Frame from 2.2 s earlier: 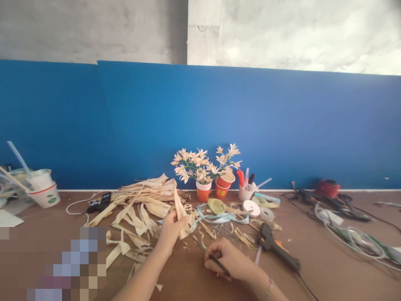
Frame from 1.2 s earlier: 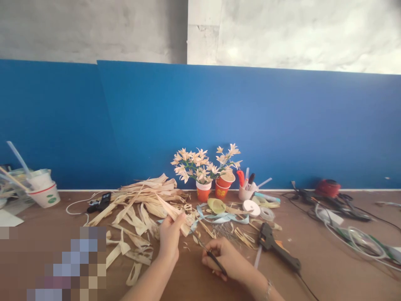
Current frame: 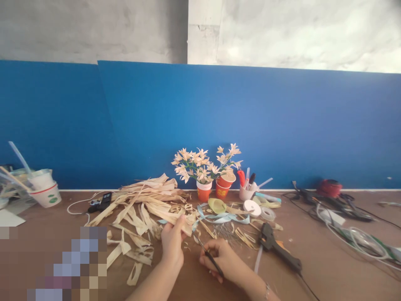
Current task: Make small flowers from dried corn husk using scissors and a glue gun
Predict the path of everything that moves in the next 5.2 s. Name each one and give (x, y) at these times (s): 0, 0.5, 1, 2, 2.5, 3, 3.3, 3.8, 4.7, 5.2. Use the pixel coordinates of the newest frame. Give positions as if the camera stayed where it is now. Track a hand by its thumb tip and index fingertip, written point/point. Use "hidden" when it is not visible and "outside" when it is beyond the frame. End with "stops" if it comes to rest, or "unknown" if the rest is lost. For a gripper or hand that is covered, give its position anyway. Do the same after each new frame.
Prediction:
pointed piece of dried corn husk: (170, 217) (171, 218) (171, 217) (185, 214) (186, 215) (186, 214) (179, 212) (188, 223) (177, 215) (194, 216)
black scissors: (207, 254) (208, 255) (207, 254) (212, 253) (212, 254) (213, 253) (217, 253) (210, 236) (214, 240) (219, 232)
left hand: (186, 215)/(183, 218) (187, 215)/(183, 219) (186, 214)/(183, 218) (195, 221)/(193, 221) (195, 221)/(194, 224) (196, 222)/(194, 225) (190, 214)/(187, 217) (203, 227)/(199, 227) (191, 215)/(189, 220) (210, 230)/(208, 234)
right hand: (199, 261)/(202, 261) (200, 261)/(201, 262) (199, 263)/(201, 262) (208, 264)/(211, 269) (208, 263)/(210, 268) (208, 263)/(211, 269) (214, 268)/(210, 262) (205, 240)/(206, 236) (204, 240)/(207, 233) (206, 233)/(212, 228)

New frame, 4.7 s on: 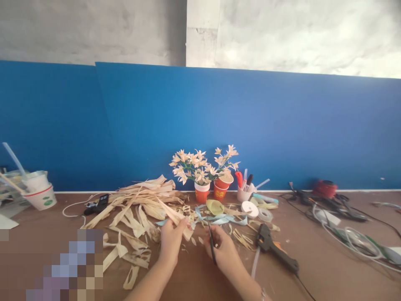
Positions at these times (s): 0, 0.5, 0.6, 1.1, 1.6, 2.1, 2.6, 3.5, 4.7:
pointed piece of dried corn husk: (175, 217) (192, 217) (191, 217) (176, 210) (178, 212) (180, 211) (183, 210) (188, 208) (186, 211)
black scissors: (212, 242) (217, 234) (219, 233) (205, 249) (204, 247) (206, 246) (205, 247) (206, 251) (206, 257)
left hand: (189, 216)/(187, 222) (208, 231)/(205, 236) (204, 227)/(202, 238) (190, 217)/(190, 224) (192, 219)/(192, 226) (190, 216)/(190, 227) (189, 214)/(190, 225) (188, 213)/(187, 228) (188, 215)/(183, 227)
right hand: (202, 241)/(205, 235) (204, 235)/(209, 229) (206, 232)/(211, 228) (194, 254)/(196, 253) (195, 250)/(197, 252) (195, 248)/(200, 253) (196, 249)/(200, 256) (198, 256)/(201, 260) (200, 267)/(202, 271)

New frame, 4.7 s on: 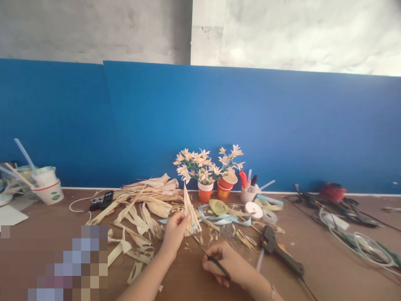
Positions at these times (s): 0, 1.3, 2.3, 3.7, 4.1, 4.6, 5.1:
pointed piece of dried corn husk: (190, 210) (188, 210) (184, 209) (179, 211) (185, 210) (187, 210) (189, 211)
left hand: (191, 214)/(187, 226) (190, 214)/(185, 225) (189, 214)/(185, 223) (189, 214)/(186, 216) (189, 215)/(185, 217) (192, 218)/(189, 222) (193, 219)/(189, 223)

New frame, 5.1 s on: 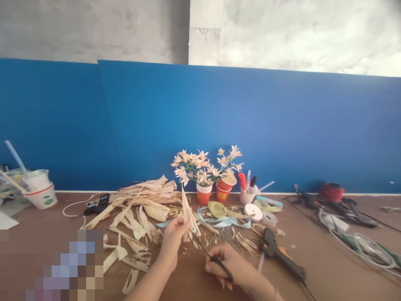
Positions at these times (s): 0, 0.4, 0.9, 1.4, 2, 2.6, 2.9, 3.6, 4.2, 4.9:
pointed piece of dried corn husk: (187, 213) (187, 213) (195, 219) (174, 216) (178, 215) (177, 212) (180, 211) (186, 211) (187, 215) (189, 214)
black scissors: (211, 258) (211, 258) (219, 240) (214, 249) (212, 251) (212, 250) (212, 250) (213, 253) (212, 258) (220, 242)
left hand: (191, 222)/(188, 226) (191, 221)/(187, 225) (200, 226)/(193, 232) (192, 218)/(188, 224) (195, 221)/(191, 226) (196, 221)/(192, 225) (194, 221)/(191, 227) (194, 220)/(197, 220) (194, 220)/(193, 219) (195, 223)/(192, 217)
right hand: (204, 268)/(208, 270) (205, 268)/(208, 270) (210, 245)/(212, 245) (203, 253)/(207, 251) (202, 258)/(205, 258) (202, 255)/(207, 258) (201, 258)/(206, 259) (202, 261)/(207, 264) (206, 267)/(208, 269) (208, 254)/(212, 243)

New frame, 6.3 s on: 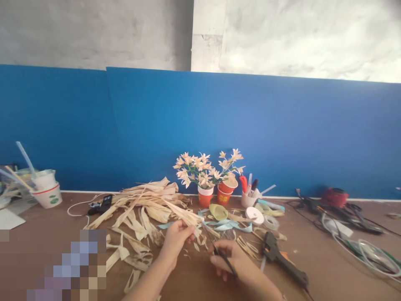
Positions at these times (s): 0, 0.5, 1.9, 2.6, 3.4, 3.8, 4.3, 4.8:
black scissors: (218, 253) (217, 258) (216, 259) (215, 262) (215, 263) (214, 262) stops
right hand: (209, 260)/(209, 256) (211, 268)/(210, 270) (211, 269)/(211, 272) (211, 273)/(209, 274) (212, 273)/(210, 276) (212, 272)/(213, 277) (210, 270)/(209, 272) (208, 269)/(208, 271)

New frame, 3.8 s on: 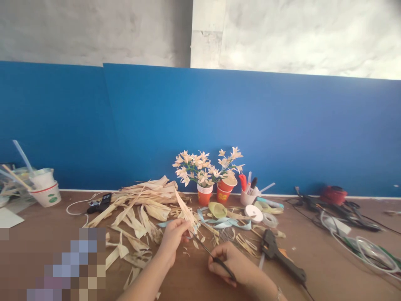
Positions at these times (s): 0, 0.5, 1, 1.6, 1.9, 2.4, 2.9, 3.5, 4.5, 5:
pointed piece of dried corn husk: (186, 212) (183, 212) (180, 212) (179, 216) (179, 217) (179, 214) (186, 214) (191, 217) stops
right hand: (211, 269)/(212, 274) (209, 268)/(208, 270) (207, 266)/(207, 269) (204, 265)/(205, 268) (203, 264)/(204, 267) (204, 268)/(206, 269) (210, 267)/(209, 266) (211, 269)/(209, 269) stops

